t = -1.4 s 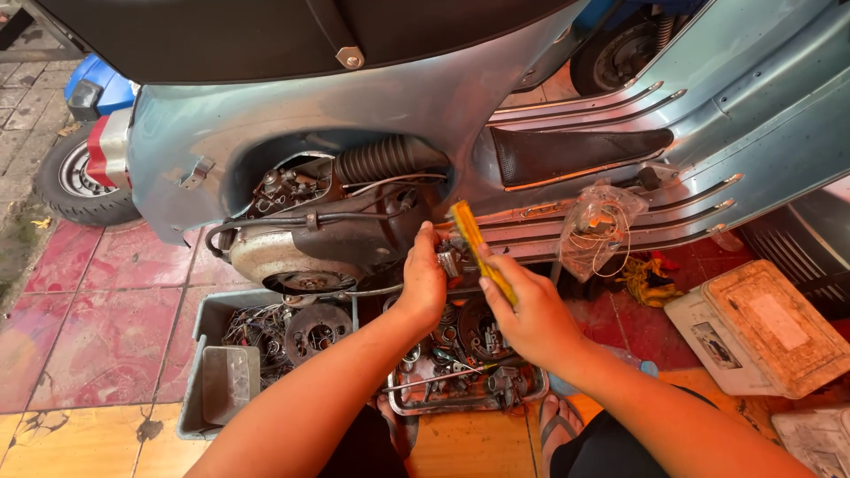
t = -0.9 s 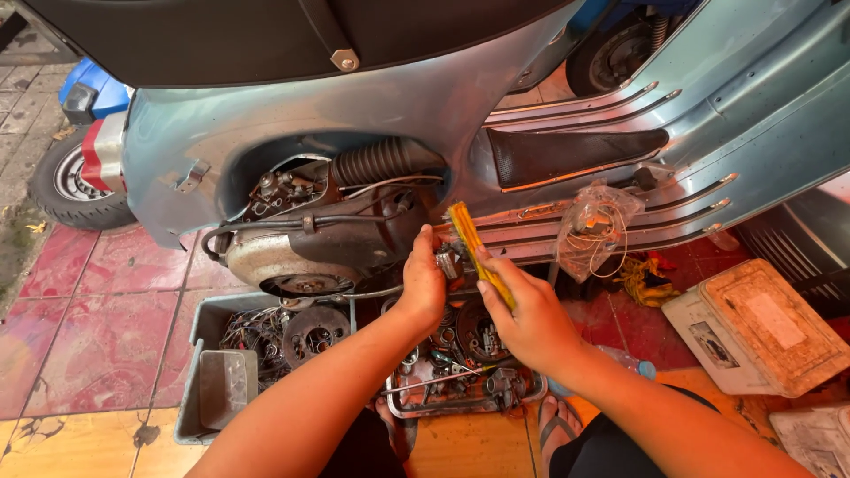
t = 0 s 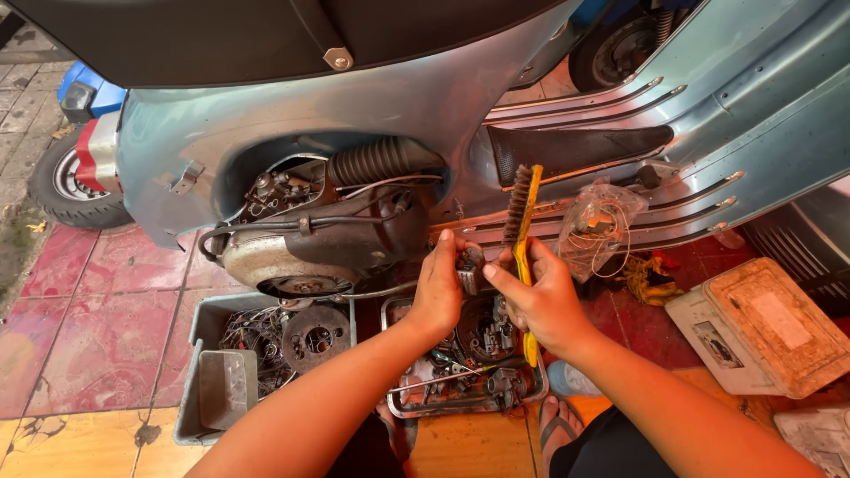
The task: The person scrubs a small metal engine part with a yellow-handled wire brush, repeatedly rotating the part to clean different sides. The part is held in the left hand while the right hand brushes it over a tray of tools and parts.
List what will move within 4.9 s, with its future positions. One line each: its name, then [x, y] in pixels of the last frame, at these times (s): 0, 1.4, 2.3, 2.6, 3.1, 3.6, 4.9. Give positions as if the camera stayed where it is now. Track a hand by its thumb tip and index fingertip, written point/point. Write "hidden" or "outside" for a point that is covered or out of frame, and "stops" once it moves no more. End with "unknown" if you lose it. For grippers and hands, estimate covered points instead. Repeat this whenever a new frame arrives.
yellow-handled wire brush: [523, 252] [517, 254] [491, 267] [485, 264] [525, 261] [534, 253] [550, 259]
small metal engine part: [469, 266] [468, 264] [448, 262] [443, 264] [468, 265] [491, 262] [480, 278]
left hand: [442, 233]/[477, 250] [447, 232]/[482, 251] [417, 223]/[458, 252] [409, 223]/[459, 246] [431, 262]/[487, 249] [504, 291]/[499, 232] [493, 285]/[474, 263]
right hand: [489, 273]/[501, 264] [485, 285]/[499, 264] [501, 288]/[494, 250] [498, 291]/[490, 272] [502, 277]/[502, 274] [514, 267]/[510, 266] [513, 284]/[514, 258]

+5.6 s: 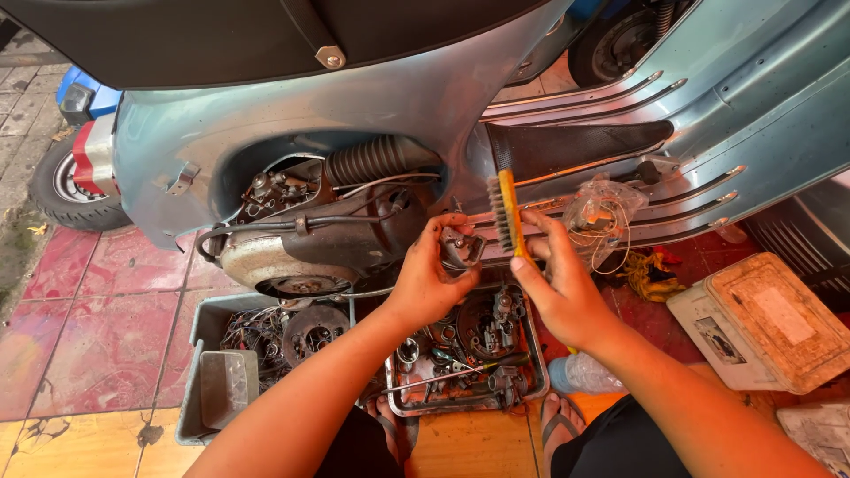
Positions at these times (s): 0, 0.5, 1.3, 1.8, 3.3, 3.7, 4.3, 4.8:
yellow-handled wire brush: [517, 242] [499, 256] [489, 262] [488, 261] [487, 259] [497, 245] [486, 258] [522, 246]
left hand: [480, 271]/[466, 224] [477, 274]/[458, 239] [475, 273]/[457, 240] [469, 272]/[454, 238] [486, 278]/[462, 241] [479, 273]/[466, 240] [480, 270]/[459, 235] [489, 280]/[465, 243]
right hand: [517, 259]/[520, 221] [495, 274]/[489, 251] [489, 281]/[479, 252] [487, 274]/[480, 247] [482, 282]/[478, 254] [485, 288]/[475, 258] [483, 283]/[476, 254] [515, 267]/[512, 236]

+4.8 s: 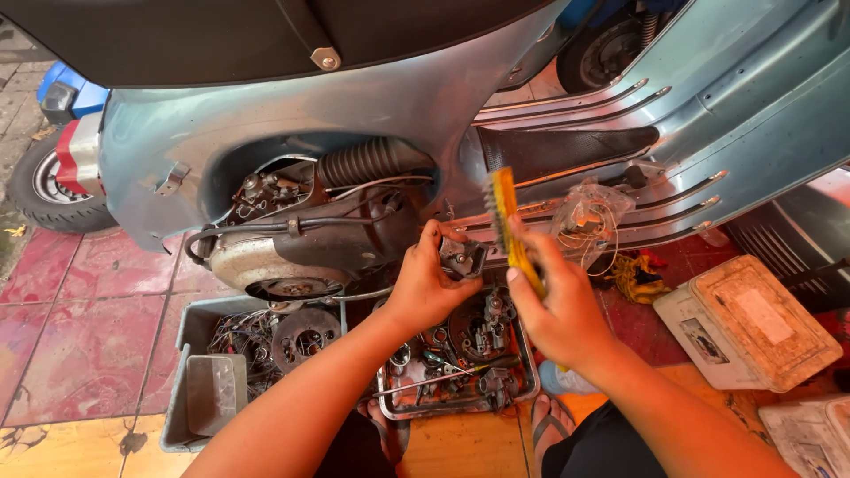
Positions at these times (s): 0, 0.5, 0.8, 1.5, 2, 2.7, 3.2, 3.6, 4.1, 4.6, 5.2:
yellow-handled wire brush: [517, 247] [486, 253] [507, 247] [503, 248] [513, 242] [509, 257] [492, 265] [511, 248] [518, 250] stops
small metal engine part: [461, 258] [459, 255] [460, 260] [457, 254] [460, 253] [468, 265] [465, 271] [448, 243] [440, 240] [441, 233] [441, 229]
left hand: [484, 280]/[460, 244] [490, 272]/[461, 238] [481, 283]/[464, 258] [438, 230]/[476, 264] [484, 281]/[473, 233] [462, 296]/[482, 252] [484, 279]/[500, 259] [464, 265]/[455, 263] [455, 262]/[455, 239] [450, 258]/[459, 223] [456, 251]/[456, 236]
right hand: [510, 267]/[507, 237] [488, 282]/[477, 262] [506, 263]/[510, 211] [499, 270]/[506, 236] [507, 249]/[509, 229] [510, 267]/[510, 237] [499, 281]/[508, 267] [514, 259]/[526, 267] [533, 261]/[535, 261] [530, 264]/[534, 266] [524, 262]/[534, 259]

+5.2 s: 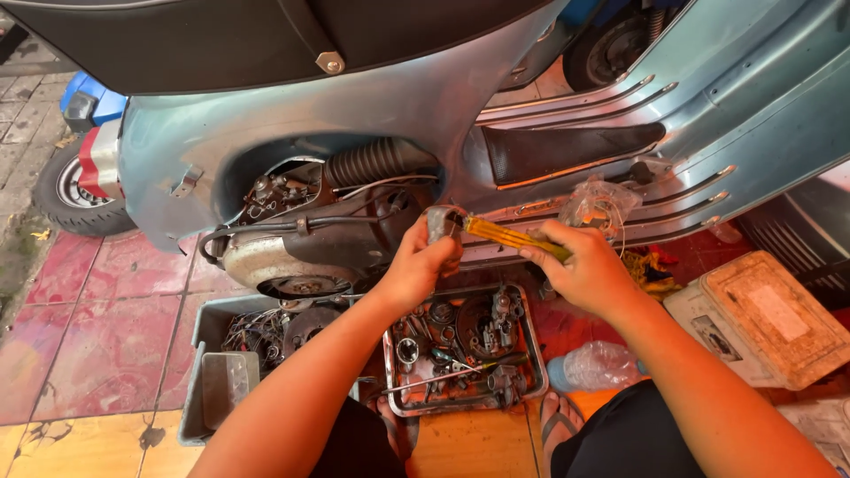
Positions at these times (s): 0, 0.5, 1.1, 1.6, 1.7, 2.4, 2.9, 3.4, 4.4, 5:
yellow-handled wire brush: [521, 240] [529, 253] [532, 250] [530, 239] [514, 247] [512, 250] [512, 248] [518, 221] [500, 251] [497, 257]
small metal engine part: [445, 226] [457, 248] [451, 234] [434, 232] [436, 234] [442, 235] [450, 243] [473, 252] [470, 258] [466, 259]
left hand: [460, 247]/[460, 232] [466, 268]/[466, 256] [462, 259]/[468, 241] [440, 258]/[450, 227] [446, 260]/[455, 227] [446, 261]/[463, 226] [459, 267]/[466, 251] [480, 276]/[483, 267] [493, 268]/[483, 271] [490, 280]/[474, 283]
right hand: [526, 257]/[536, 254] [541, 262]/[549, 261] [540, 262]/[552, 257] [532, 256]/[543, 256] [521, 260]/[531, 260] [528, 260]/[531, 262] [525, 261]/[527, 258] [519, 241]/[531, 250] [499, 264]/[509, 270] [493, 268]/[504, 277]

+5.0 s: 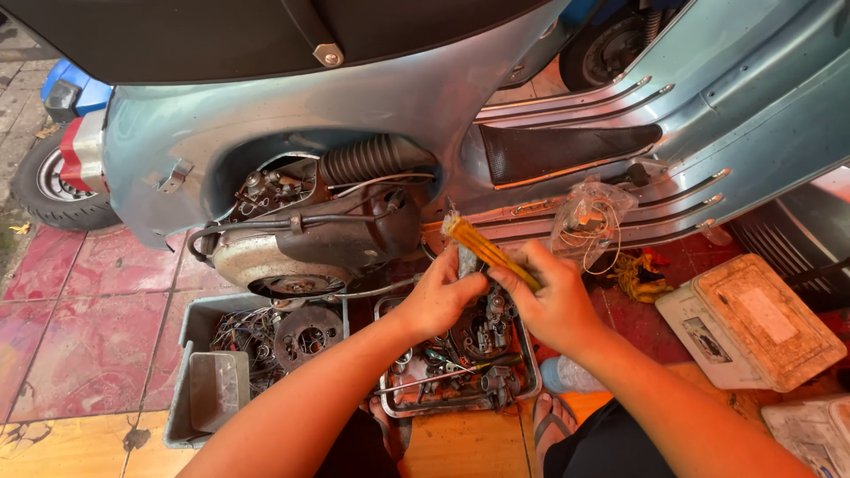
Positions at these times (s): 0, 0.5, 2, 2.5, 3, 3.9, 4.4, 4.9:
yellow-handled wire brush: [499, 259] [498, 258] [552, 216] [540, 241] [551, 247] [544, 250] [530, 245] [537, 250]
small metal engine part: [467, 260] [470, 265] [476, 256] [487, 263] [485, 263] [495, 269] [489, 255] [499, 263]
left hand: [491, 283]/[476, 285] [485, 285]/[469, 288] [489, 283]/[488, 267] [511, 282]/[502, 246] [512, 285]/[497, 238] [490, 289]/[493, 235] [488, 276]/[481, 231] [488, 289]/[496, 227]
right hand: [496, 270]/[507, 279] [498, 271]/[510, 283] [556, 226]/[561, 230] [525, 267]/[521, 259] [516, 290]/[513, 266] [499, 283]/[507, 244] [515, 263]/[514, 229] [507, 269]/[513, 265]

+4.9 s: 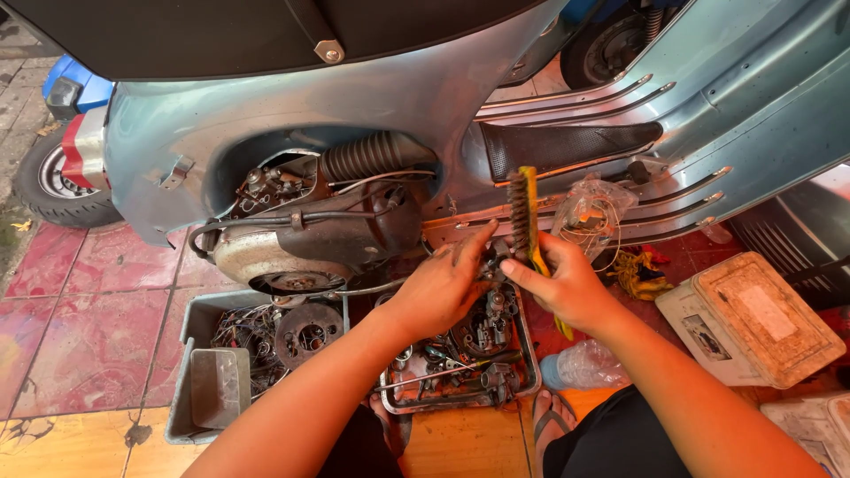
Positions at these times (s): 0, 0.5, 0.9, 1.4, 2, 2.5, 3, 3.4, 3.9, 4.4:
yellow-handled wire brush: [533, 244] [537, 241] [508, 232] [497, 256] [507, 252] [526, 233] [520, 237] [499, 251] [499, 237] [497, 239]
small metal engine part: [495, 258] [485, 235] [472, 229] [472, 235] [450, 224] [452, 222] [466, 253] [461, 248] [459, 241] [469, 246]
left hand: [485, 283]/[492, 222] [476, 241]/[495, 244] [457, 231]/[472, 241] [455, 224]/[486, 261] [436, 221]/[457, 242] [430, 217]/[458, 252] [454, 234]/[466, 272] [444, 229]/[467, 253] [442, 216]/[476, 235] [452, 213]/[482, 257]
right hand: [503, 263]/[509, 259] [496, 255]/[503, 253] [518, 245]/[507, 229] [505, 257]/[501, 245] [514, 262]/[524, 262] [525, 240]/[540, 244] [531, 241]/[531, 251] [512, 254]/[511, 261] [505, 246]/[511, 248] [496, 244]/[509, 265]

